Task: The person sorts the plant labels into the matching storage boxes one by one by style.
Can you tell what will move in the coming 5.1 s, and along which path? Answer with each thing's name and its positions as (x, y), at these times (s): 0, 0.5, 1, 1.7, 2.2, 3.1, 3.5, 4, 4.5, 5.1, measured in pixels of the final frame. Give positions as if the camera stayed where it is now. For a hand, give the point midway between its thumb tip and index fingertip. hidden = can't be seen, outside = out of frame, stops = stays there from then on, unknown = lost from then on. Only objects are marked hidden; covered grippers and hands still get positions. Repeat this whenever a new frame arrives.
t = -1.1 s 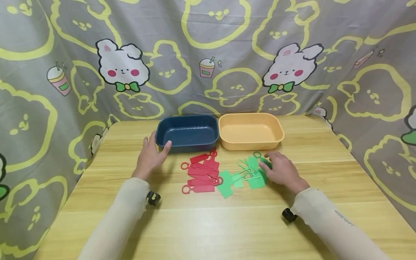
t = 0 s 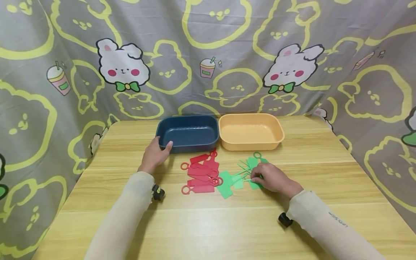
small light green T-shaped plant label: (238, 183) (239, 183) (242, 182) (248, 176) (248, 170) (250, 163) (250, 159) (250, 153) (251, 147) (251, 142)
right hand: (253, 182) (254, 181) (258, 179) (264, 174) (266, 170) (267, 165) (267, 161) (268, 156) (268, 150) (268, 145)

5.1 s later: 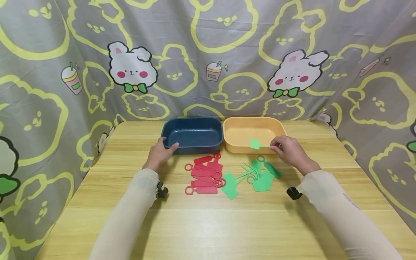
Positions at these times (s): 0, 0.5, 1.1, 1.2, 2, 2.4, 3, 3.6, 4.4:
right hand: (272, 148) (271, 145) (272, 141) (272, 141) (271, 140) (270, 144) (264, 161) (265, 180) (264, 184)

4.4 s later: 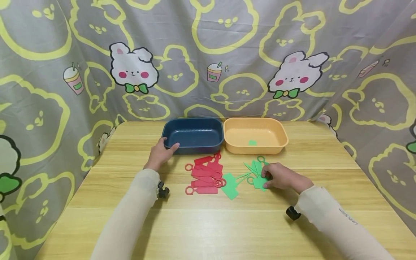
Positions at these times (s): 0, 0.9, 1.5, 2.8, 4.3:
green T-shaped plant label: (261, 183) (262, 180) (261, 177) (258, 168) (259, 158)
right hand: (264, 184) (267, 178) (267, 175) (264, 168) (266, 158)

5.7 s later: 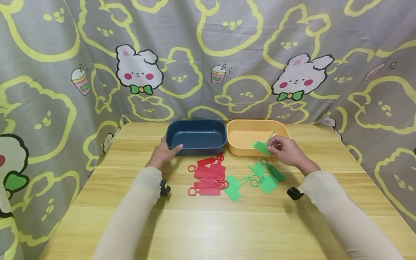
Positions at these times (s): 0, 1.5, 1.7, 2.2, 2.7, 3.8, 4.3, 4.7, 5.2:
green T-shaped plant label: (263, 148) (266, 139) (266, 139) (267, 138) hidden hidden hidden hidden hidden
right hand: (270, 148) (273, 140) (273, 139) (275, 138) (276, 140) (272, 158) (273, 167) stops

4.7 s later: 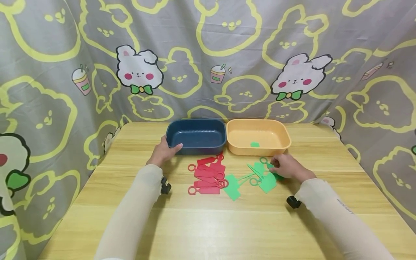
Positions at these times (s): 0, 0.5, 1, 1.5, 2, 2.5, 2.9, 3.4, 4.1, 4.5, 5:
dark green plant tag with ring: (274, 171) (275, 171) (274, 168) (275, 166) (274, 162) (274, 160) (275, 159) (276, 156) (277, 152) (275, 149) (275, 146)
right hand: (272, 168) (273, 168) (273, 166) (275, 163) (273, 161) (274, 157) (274, 155) (274, 152) (277, 147) (277, 144) (278, 139)

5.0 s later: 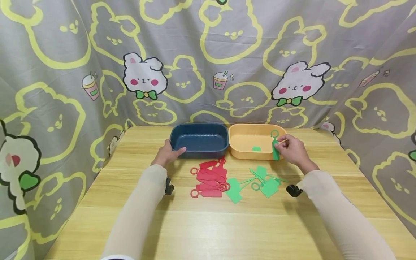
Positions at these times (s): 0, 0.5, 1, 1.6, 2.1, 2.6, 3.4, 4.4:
dark green plant tag with ring: (276, 149) (275, 148) (274, 145) (274, 144) (274, 142) (275, 141) (268, 147) (268, 147)
right hand: (278, 143) (278, 142) (278, 141) (280, 140) (281, 138) (282, 138) (284, 140) (272, 162)

